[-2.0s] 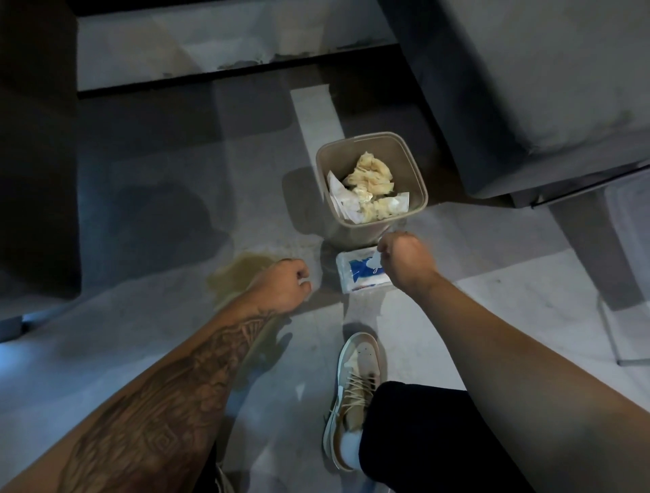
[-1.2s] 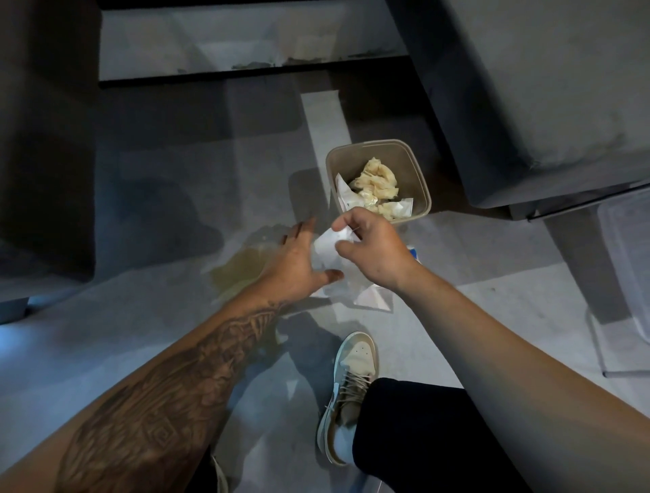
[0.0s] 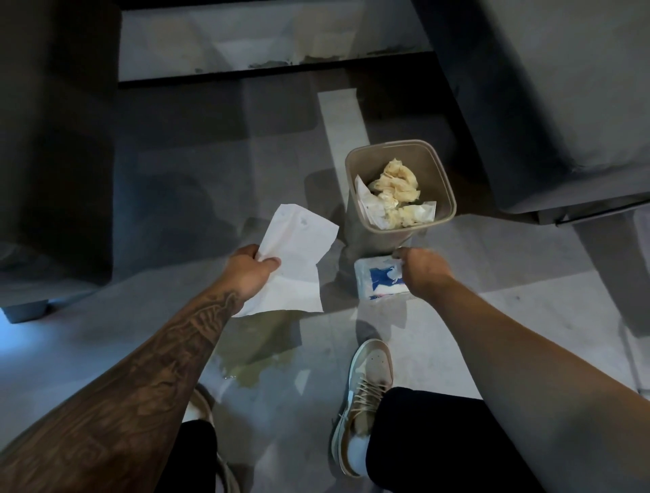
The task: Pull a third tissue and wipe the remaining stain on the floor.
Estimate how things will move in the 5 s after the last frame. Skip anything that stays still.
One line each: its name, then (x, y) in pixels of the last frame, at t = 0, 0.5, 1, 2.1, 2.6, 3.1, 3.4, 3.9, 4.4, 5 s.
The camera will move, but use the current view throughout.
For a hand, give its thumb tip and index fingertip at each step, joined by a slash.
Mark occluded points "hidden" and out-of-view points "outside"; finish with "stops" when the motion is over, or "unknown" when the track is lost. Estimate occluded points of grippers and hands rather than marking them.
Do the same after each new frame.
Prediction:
white paper tissues: (290, 259) (239, 266) (168, 246) (144, 257) (180, 254) (223, 345) (230, 352) (233, 348) (240, 349) (254, 341)
left hand: (278, 255)/(273, 254) (216, 251)/(226, 263) (56, 272)/(138, 260) (88, 264)/(118, 249) (121, 278)/(125, 274) (186, 360)/(185, 364) (210, 374)/(208, 377) (207, 371)/(195, 341) (199, 378)/(189, 335) (224, 383)/(191, 335)
right hand: (407, 267)/(398, 253) (363, 218)/(356, 208) (216, 196)/(215, 178) (187, 194)/(202, 194) (208, 233)/(213, 227) (245, 326)/(246, 320) (253, 333)/(257, 328) (219, 363)/(209, 341) (247, 369)/(225, 345) (266, 351)/(251, 335)

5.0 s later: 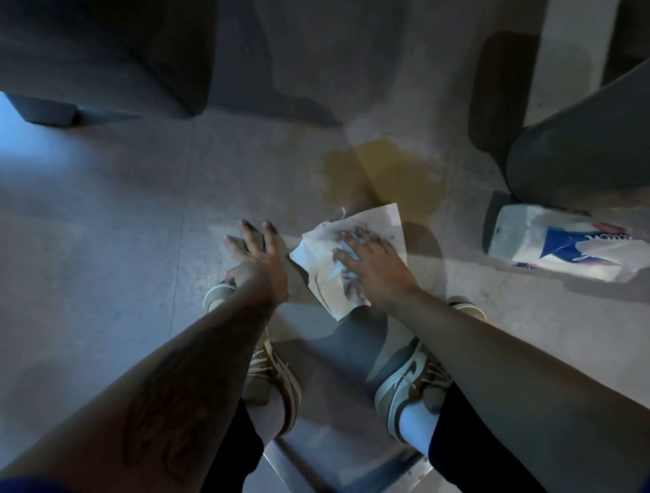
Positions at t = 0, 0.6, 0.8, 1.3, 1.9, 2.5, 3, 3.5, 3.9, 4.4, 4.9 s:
white paper tissues: (340, 259) (343, 254) (340, 239) (356, 210) (347, 227) (382, 199) (370, 201) (359, 199) (360, 199) (342, 181) (312, 178)
left hand: (290, 293)/(263, 223) (287, 289)/(263, 222) (285, 289)/(263, 221) (291, 291)/(263, 221) (299, 284)/(272, 214) (298, 282)/(272, 212) (300, 282)/(271, 213) (300, 282)/(271, 213) (300, 285)/(272, 212) (299, 283)/(272, 213) (296, 281)/(271, 213)
right hand: (353, 276)/(337, 249) (367, 263)/(353, 246) (365, 244)/(355, 231) (356, 242)/(368, 212) (362, 247)/(358, 235) (395, 188)/(401, 180) (375, 218)/(379, 204) (376, 187)/(380, 189) (383, 212)/(383, 200) (365, 182)/(353, 174) (309, 164)/(322, 166)

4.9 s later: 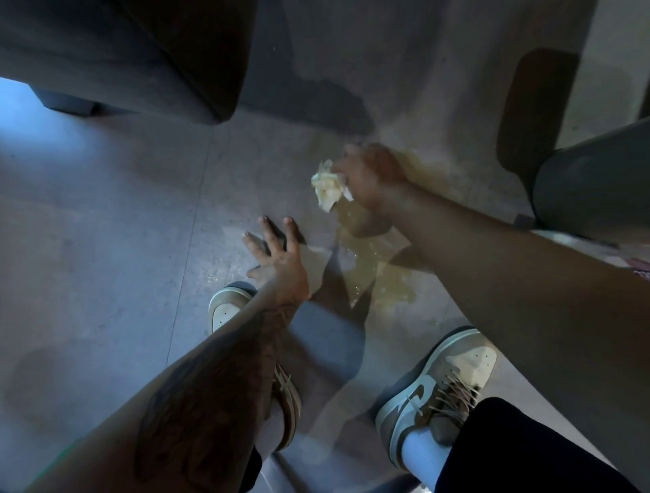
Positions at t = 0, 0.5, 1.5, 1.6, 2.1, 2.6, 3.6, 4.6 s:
white paper tissues: (330, 187) (358, 211) (353, 170) (345, 128) (327, 207) (403, 158) (418, 203) (408, 237)
right hand: (329, 173)/(341, 175) (380, 211)/(375, 205) (373, 169)/(374, 164) (362, 127)/(358, 117) (331, 197)/(335, 197) (426, 160)/(415, 143) (438, 213)/(430, 199) (423, 254)/(422, 237)

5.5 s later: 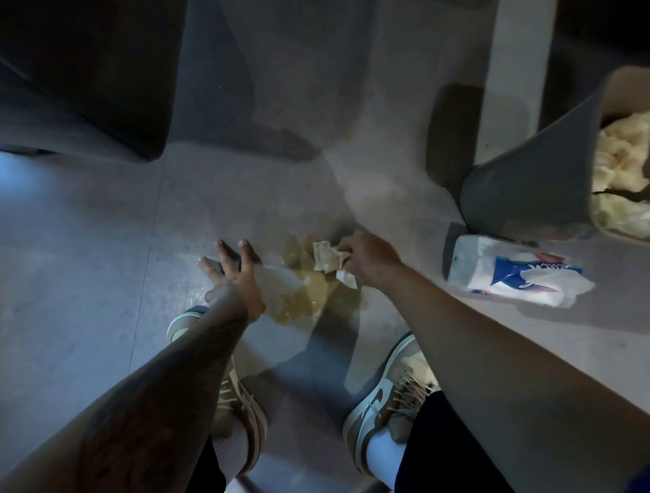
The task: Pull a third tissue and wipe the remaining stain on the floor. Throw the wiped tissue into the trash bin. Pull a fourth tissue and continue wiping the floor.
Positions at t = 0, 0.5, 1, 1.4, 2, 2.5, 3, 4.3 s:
white paper tissues: (331, 259) (340, 226) (523, 140) (607, 166) (611, 161) stops
white paper tissues: hidden hidden hidden hidden hidden (611, 298) outside (437, 215)
left hand: (266, 306)/(242, 241) (306, 220)/(298, 213) outside outside (503, 304)/(483, 271) (558, 305)/(539, 267) outside/(641, 195) (416, 177)/(401, 187)
right hand: (343, 269)/(337, 254) (365, 244)/(361, 231) (635, 141)/(619, 118) outside (559, 318)/(555, 293) (615, 298)/(611, 278) outside outside/(642, 283)

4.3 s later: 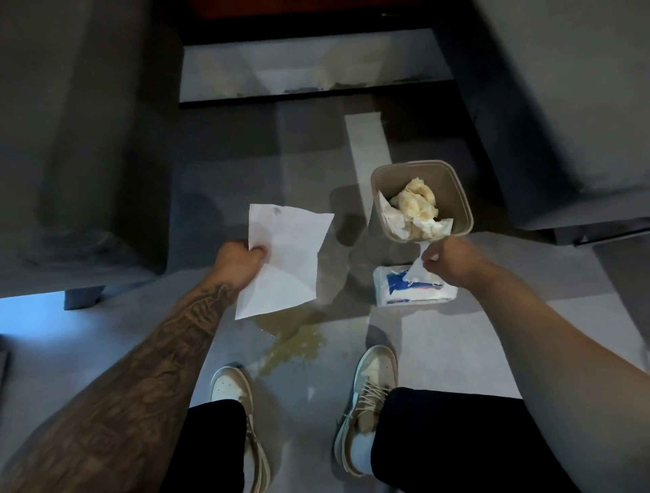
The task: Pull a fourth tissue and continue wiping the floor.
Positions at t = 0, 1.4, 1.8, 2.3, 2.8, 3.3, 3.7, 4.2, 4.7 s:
white paper tissues: (283, 259) (200, 273) (212, 281) (203, 290) (235, 315) (279, 349) (280, 330) stops
left hand: (263, 247)/(264, 253) (134, 258)/(168, 260) (178, 270)/(200, 265) (175, 281)/(191, 273) (201, 309)/(203, 313) (245, 353)/(247, 351) (250, 333)/(250, 330) (274, 359)/(273, 321) (276, 361)/(270, 323)
right hand: (426, 263)/(427, 261) (229, 220)/(230, 203) (231, 234)/(228, 216) (235, 261)/(244, 266) (268, 306)/(270, 305) (310, 342)/(312, 342) (309, 329)/(311, 325) (289, 348)/(279, 318) (291, 345)/(282, 319)

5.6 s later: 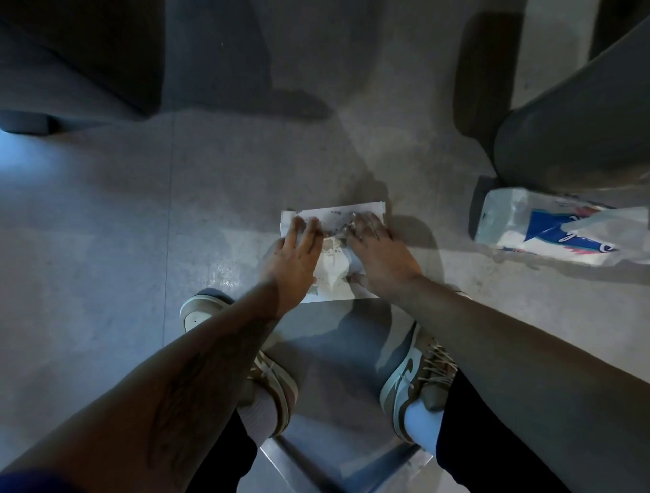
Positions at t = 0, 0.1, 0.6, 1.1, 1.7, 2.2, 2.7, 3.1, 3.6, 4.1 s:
white paper tissues: (332, 252) (334, 257) (341, 281) (333, 205) (336, 227) (374, 225) (364, 256) (353, 262) (331, 258) (312, 251)
left hand: (317, 273)/(318, 225) (313, 277)/(318, 236) (312, 273)/(327, 268) (300, 199)/(306, 172) (299, 243)/(316, 225) (335, 231)/(348, 224) (325, 247)/(346, 229) (321, 251)/(344, 231) (297, 270)/(310, 255) (311, 299)/(323, 283)
right hand: (347, 273)/(347, 224) (353, 277)/(350, 235) (359, 277)/(347, 268) (366, 195)/(356, 183) (363, 222)/(360, 217) (402, 242)/(398, 223) (389, 293)/(384, 267) (364, 300)/(363, 283) (332, 276)/(331, 271) (310, 252)/(321, 250)

